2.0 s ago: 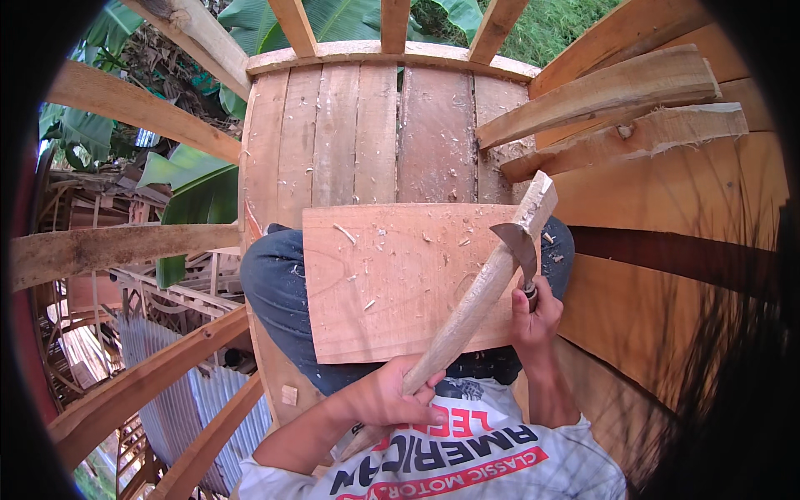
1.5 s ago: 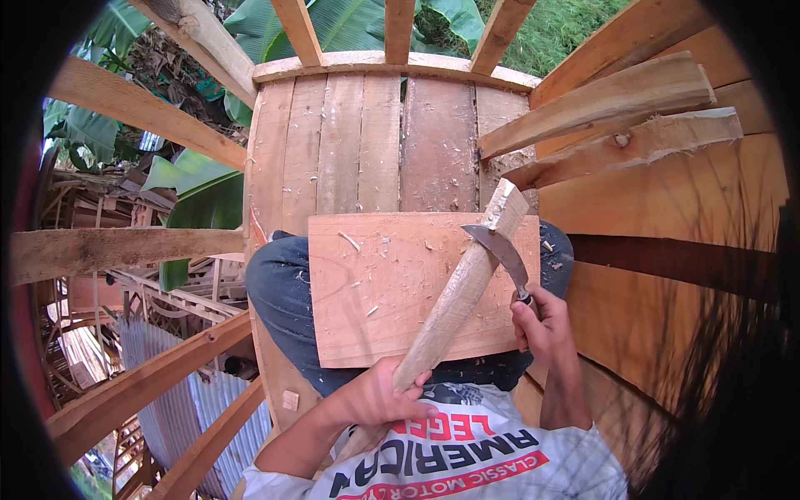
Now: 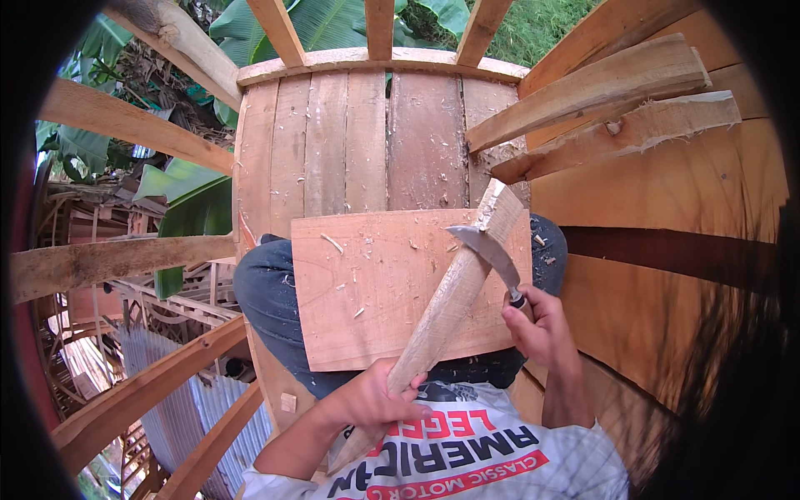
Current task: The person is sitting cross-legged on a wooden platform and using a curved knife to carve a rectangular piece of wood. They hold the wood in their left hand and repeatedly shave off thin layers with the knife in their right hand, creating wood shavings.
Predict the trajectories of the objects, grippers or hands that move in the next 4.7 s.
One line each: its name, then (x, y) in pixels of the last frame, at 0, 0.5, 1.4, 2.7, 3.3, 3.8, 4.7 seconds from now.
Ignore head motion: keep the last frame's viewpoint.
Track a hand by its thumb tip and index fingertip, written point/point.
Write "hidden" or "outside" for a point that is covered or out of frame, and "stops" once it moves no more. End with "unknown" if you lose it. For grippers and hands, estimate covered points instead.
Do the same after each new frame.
curved knife with a dark handle: (501, 261) (501, 260) (502, 269) (495, 278) (517, 266) (488, 284) (442, 311)
long tapered piece of wood: (451, 297) (452, 297) (457, 304) (450, 311) (469, 307) (413, 253) (392, 323)
left hand: (430, 415)/(417, 388) (421, 417)/(411, 388) (423, 431)/(419, 398) (421, 432)/(404, 407) (427, 438)/(414, 411) (392, 355)/(364, 340) (381, 400)/(367, 395)
right hand: (509, 300)/(509, 297) (513, 303)/(504, 310) (504, 328)/(498, 330) (500, 331)/(497, 337) (518, 302)/(519, 301) (476, 323)/(493, 311) (452, 322)/(482, 322)

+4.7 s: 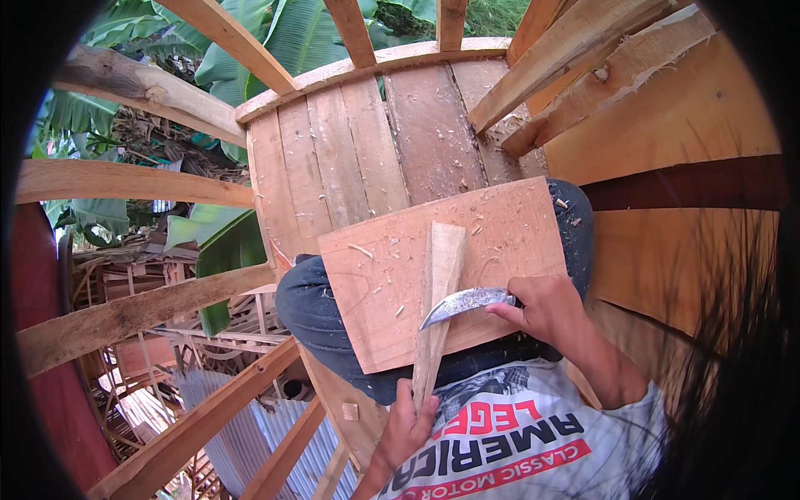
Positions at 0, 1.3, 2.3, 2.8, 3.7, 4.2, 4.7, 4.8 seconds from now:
curved knife with a dark handle: (480, 297) (499, 317) (509, 305) (520, 276) (524, 261) (510, 295) (523, 295) (513, 295)
long tapered piece of wood: (435, 319) (462, 323) (470, 328) (462, 320) (462, 318) (467, 327) stops
left hand: (434, 395)/(421, 393) (452, 403)/(423, 395) (455, 407)/(421, 398) (454, 400)/(423, 393) (454, 399)/(426, 391) (454, 405)/(427, 397) stops
right hand: (491, 307)/(521, 301) (507, 321)/(543, 316) (516, 309)/(554, 305) (520, 283)/(558, 277) (524, 264)/(563, 264) (511, 306)/(549, 297) (530, 294)/(565, 289) (512, 310)/(553, 296)

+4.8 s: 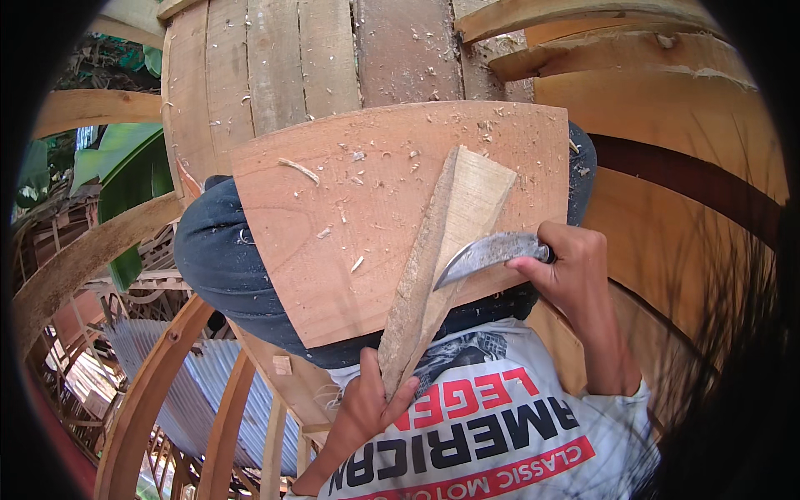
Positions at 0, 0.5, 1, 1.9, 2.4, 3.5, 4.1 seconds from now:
curved knife with a dark handle: (504, 247) (561, 200) (605, 144) (596, 166) (637, 140) (551, 205) (500, 225)
long tapered piece of wood: (432, 272) (440, 273) (440, 272) (556, 173) (571, 145) (562, 95) (532, 113)
left hand: (417, 379)/(383, 361) (420, 380)/(388, 361) (421, 376)/(389, 361) (484, 333)/(454, 275) (496, 326)/(469, 306) (504, 294)/(496, 296) (474, 333)/(462, 301)
right hand: (505, 268)/(551, 256) (556, 217)/(581, 229) (594, 161)/(605, 192) (543, 228)/(514, 199) (606, 189)/(557, 157) (560, 232)/(536, 234) (499, 255)/(546, 216)

